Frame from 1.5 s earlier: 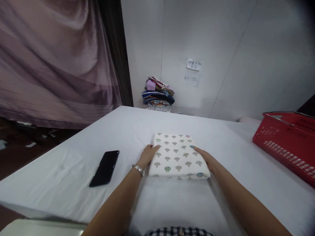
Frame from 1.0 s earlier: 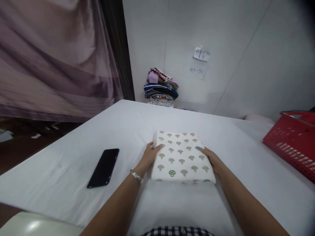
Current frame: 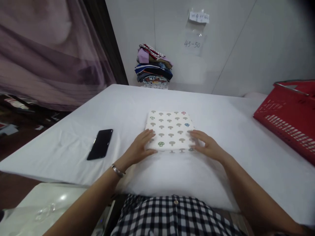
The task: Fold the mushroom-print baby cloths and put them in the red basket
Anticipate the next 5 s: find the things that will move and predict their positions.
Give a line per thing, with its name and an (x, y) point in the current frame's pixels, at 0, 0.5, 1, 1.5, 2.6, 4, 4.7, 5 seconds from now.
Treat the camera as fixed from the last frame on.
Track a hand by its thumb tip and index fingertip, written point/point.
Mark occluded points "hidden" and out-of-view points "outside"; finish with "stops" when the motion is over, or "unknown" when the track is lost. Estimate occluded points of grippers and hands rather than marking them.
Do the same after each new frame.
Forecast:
left hand: (155, 150)/(155, 135) (149, 148)/(155, 138) (147, 148)/(155, 140) (143, 151)/(152, 140) (163, 139)/(157, 128) (163, 122)/(156, 115) stops
right hand: (194, 146)/(190, 134) (193, 149)/(186, 136) (193, 149)/(188, 134) (193, 150)/(187, 136) (192, 141)/(189, 130) (185, 113)/(185, 109) (182, 114)/(183, 114) (178, 112)/(181, 109)

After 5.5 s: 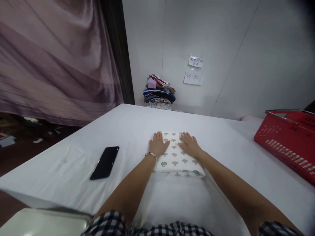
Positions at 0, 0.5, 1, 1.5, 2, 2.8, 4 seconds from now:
folded white mushroom-print baby cloth: (175, 151) (174, 151) (175, 151) (174, 151) (175, 151) (183, 145) (181, 158)
left hand: (169, 141)/(162, 133) (161, 143)/(159, 138) (152, 169)/(158, 159) (145, 170)/(158, 163) (146, 169)/(159, 159) (156, 154)/(161, 142) (158, 147)/(158, 149)
right hand: (179, 143)/(181, 135) (185, 167)/(182, 156) (193, 172)/(184, 163) (207, 177)/(194, 165) (203, 167)/(198, 155) (208, 144)/(210, 133) (182, 130)/(181, 132)

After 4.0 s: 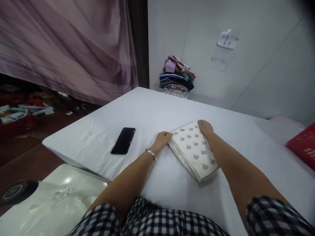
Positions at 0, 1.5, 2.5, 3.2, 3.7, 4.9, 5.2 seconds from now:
folded white mushroom-print baby cloth: (194, 148) (197, 145) (198, 145) (197, 143) (200, 145) (196, 145) (197, 146)
left hand: (173, 134)/(172, 136) (170, 142)/(170, 140) (172, 140)/(170, 140) (173, 135)/(171, 135) (178, 140)/(178, 132) (181, 145)/(183, 140) (176, 139)/(176, 134)
right hand: (199, 121)/(197, 122) (185, 160)/(183, 154) (188, 165)/(182, 157) (193, 167)/(186, 156) (188, 167)/(183, 157) (219, 146)/(220, 140) (222, 145)/(221, 140)

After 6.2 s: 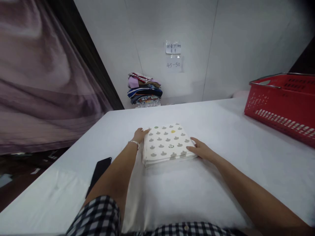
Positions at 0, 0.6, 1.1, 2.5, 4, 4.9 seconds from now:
left hand: (150, 128)/(144, 126) (150, 164)/(149, 155) (146, 165)/(151, 159) (148, 166)/(152, 162) (145, 142)/(144, 146) (147, 131)/(144, 133)
right hand: (188, 147)/(190, 138) (182, 155)/(178, 147) (184, 156)/(177, 152) (156, 154)/(151, 150) (176, 150)/(176, 143) (179, 149)/(178, 144)

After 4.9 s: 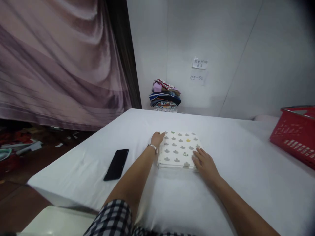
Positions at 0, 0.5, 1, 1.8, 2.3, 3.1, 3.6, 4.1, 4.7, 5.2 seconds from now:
left hand: (164, 133)/(161, 135) (162, 132)/(159, 130) (167, 135)/(164, 130) (173, 144)/(170, 139) (173, 166)/(173, 154) (172, 160)/(173, 155) (172, 162)/(173, 156) (169, 164)/(172, 156) (168, 167)/(171, 156) (177, 152)/(173, 147)
right hand: (194, 159)/(193, 153) (197, 134)/(198, 132) (192, 138)/(193, 133) (208, 148)/(204, 146) (207, 171)/(207, 159) (204, 169)/(202, 155) (208, 167)/(205, 154) (210, 168)/(207, 159) (206, 161)/(204, 146) unknown

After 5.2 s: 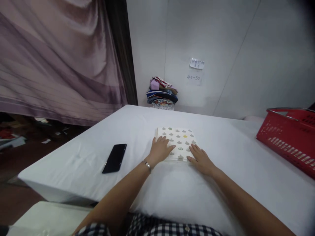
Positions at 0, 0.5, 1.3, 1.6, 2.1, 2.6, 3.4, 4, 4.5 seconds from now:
folded white mushroom-print baby cloth: (177, 143) (177, 145) (175, 145) (176, 146) (178, 145) (177, 144) (181, 148) (186, 151) (183, 152)
left hand: (174, 146)/(170, 142) (172, 143)/(165, 136) (172, 133)/(165, 128) (172, 134)/(165, 129) (172, 134)/(166, 129) (167, 138)/(161, 132) (163, 150)/(155, 143) (168, 153)/(164, 156) (160, 146)/(161, 149)

